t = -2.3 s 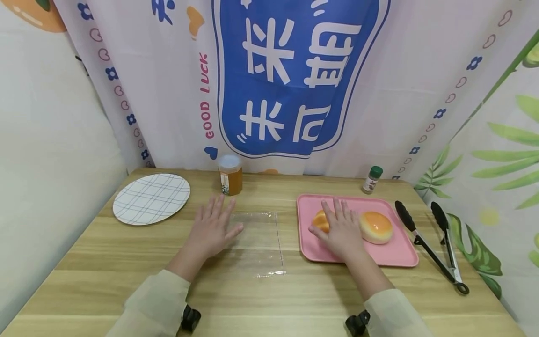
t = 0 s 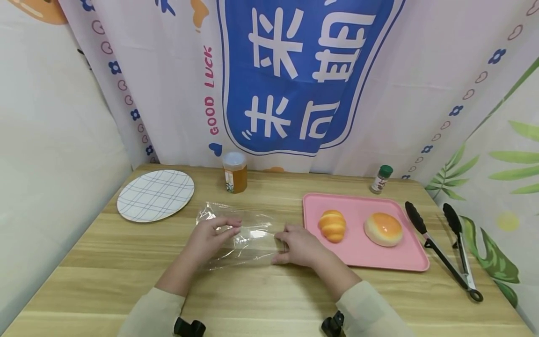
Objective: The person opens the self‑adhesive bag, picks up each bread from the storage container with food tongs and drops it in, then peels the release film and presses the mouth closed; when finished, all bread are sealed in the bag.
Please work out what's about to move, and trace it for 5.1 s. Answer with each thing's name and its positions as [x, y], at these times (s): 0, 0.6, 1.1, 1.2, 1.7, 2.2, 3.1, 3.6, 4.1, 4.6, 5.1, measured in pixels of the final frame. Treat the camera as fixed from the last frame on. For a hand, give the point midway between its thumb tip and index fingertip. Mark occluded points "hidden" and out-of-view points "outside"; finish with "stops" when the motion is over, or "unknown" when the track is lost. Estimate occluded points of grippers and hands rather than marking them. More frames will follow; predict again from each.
clear self-adhesive plastic bag: [242, 237] [249, 242] stops
round bun: [384, 229] [384, 229] [384, 229] [384, 229] [384, 229] [384, 229] [383, 228] [374, 224] [326, 230] [297, 246] [286, 247]
black and steel food tongs: [446, 251] [446, 251] [446, 251] [446, 251] [438, 237] [431, 243] [416, 253] [407, 251] [361, 250] [333, 252] [320, 251]
left hand: [234, 228] [238, 230] [239, 230] [238, 231] [239, 233] [240, 234] [240, 234] [240, 234] [241, 234] [241, 235] [245, 236]
right hand: [266, 249] [293, 240] [409, 228] [430, 232] [439, 237] unknown

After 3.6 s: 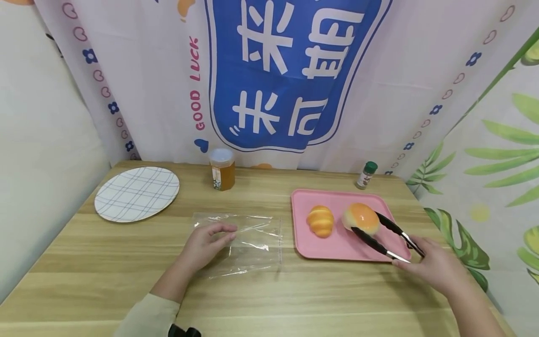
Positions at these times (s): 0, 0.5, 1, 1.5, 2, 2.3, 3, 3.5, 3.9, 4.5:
round bun: [361, 219] [315, 226] [287, 243] [275, 244] [257, 249] [248, 249] [248, 245] [238, 249] [235, 248] hidden
black and steel food tongs: [397, 245] [356, 246] [328, 249] [314, 248] [296, 250] [285, 251] [283, 248] [268, 251] [264, 251] [259, 253]
left hand: [230, 232] [230, 233] [231, 234] [234, 235] [238, 237] [239, 238] stops
right hand: [393, 249] [355, 248] [327, 251] [314, 249] [294, 252] [286, 251] [282, 248] [270, 251] [264, 251] [260, 252]

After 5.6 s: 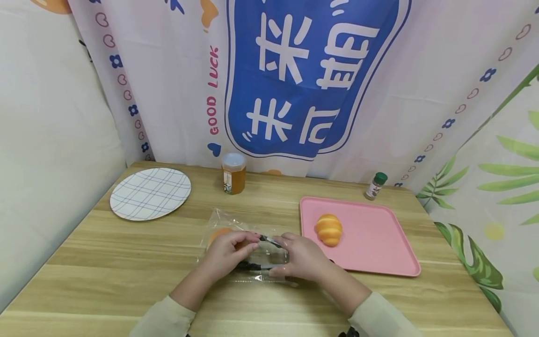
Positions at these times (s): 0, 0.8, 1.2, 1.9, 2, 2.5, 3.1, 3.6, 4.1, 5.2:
striped croissant: [328, 229] [328, 229] [328, 229] [328, 229] [328, 229] [329, 229] [326, 230] [303, 250] [289, 252] [282, 250]
black and steel food tongs: [269, 255] [278, 253] [311, 254] [366, 238] [367, 238] [365, 238] [366, 242] [346, 256] [331, 255] [323, 257]
right hand: [263, 254] [276, 253] [307, 255] [363, 241] [364, 240] [362, 239] [362, 244] [344, 257] [327, 256] [318, 260]

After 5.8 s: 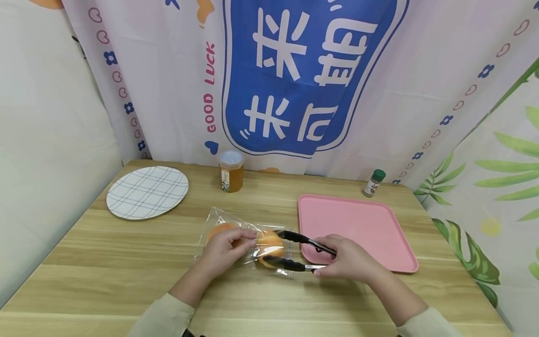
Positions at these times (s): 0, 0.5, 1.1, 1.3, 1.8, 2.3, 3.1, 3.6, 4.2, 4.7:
striped croissant: [269, 249] [261, 248] [261, 248] [261, 248] [262, 249] [263, 249] [263, 249] [263, 248] [263, 249] [260, 243]
black and steel food tongs: [310, 255] [300, 254] [301, 255] [305, 254] [323, 256] [378, 247] [438, 241] [434, 240] [430, 239] [435, 250]
right hand: [305, 256] [296, 256] [297, 256] [301, 255] [319, 256] [373, 248] [434, 241] unknown

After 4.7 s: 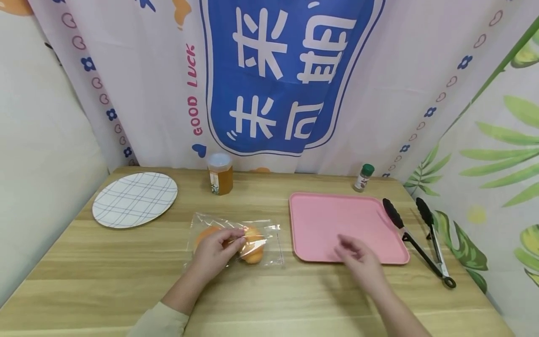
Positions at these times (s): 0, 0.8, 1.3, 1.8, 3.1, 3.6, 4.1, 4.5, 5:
clear self-adhesive plastic bag: [236, 243] [230, 246] [234, 257] [236, 267] [255, 235] [260, 234] [261, 243] stops
round bun: [209, 237] [204, 246] [222, 271] [225, 277] [251, 260] [254, 254] [259, 264] stops
striped croissant: [251, 244] [249, 240] [246, 238] [246, 243] [257, 227] [261, 230] [263, 232] stops
left hand: [239, 238] [237, 233] [235, 235] [226, 219] [216, 209] [221, 212] [216, 221] [224, 221] [220, 209]
right hand: [330, 240] [257, 253] [264, 247] [267, 244] [291, 219] [293, 218] [299, 223] [298, 220] [301, 208]

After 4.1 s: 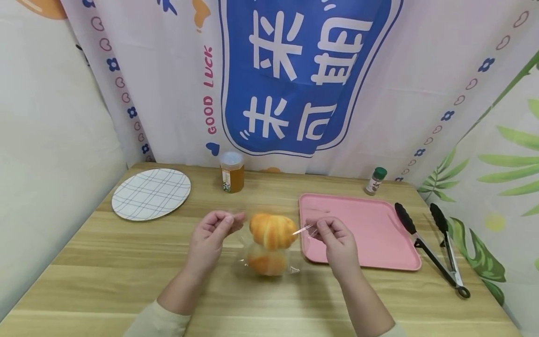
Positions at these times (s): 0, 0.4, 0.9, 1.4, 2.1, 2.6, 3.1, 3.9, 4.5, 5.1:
clear self-adhesive plastic bag: [271, 241] [273, 239] [275, 238] [277, 231] [274, 232] [274, 238] [275, 239] [275, 238] [275, 234] [276, 231]
round bun: [269, 261] [269, 262] [270, 261] [274, 251] [273, 252] stops
thin release film strip: hidden hidden hidden hidden hidden hidden hidden hidden [262, 196] [300, 196]
left hand: [228, 217] [236, 218] [232, 206] [233, 208] [238, 205] [240, 205] [242, 207] [246, 206] [241, 204] [235, 203]
right hand: [309, 222] [308, 220] [312, 208] [318, 209] [268, 201] [239, 202] [239, 202] [247, 198] [261, 197] [309, 195]

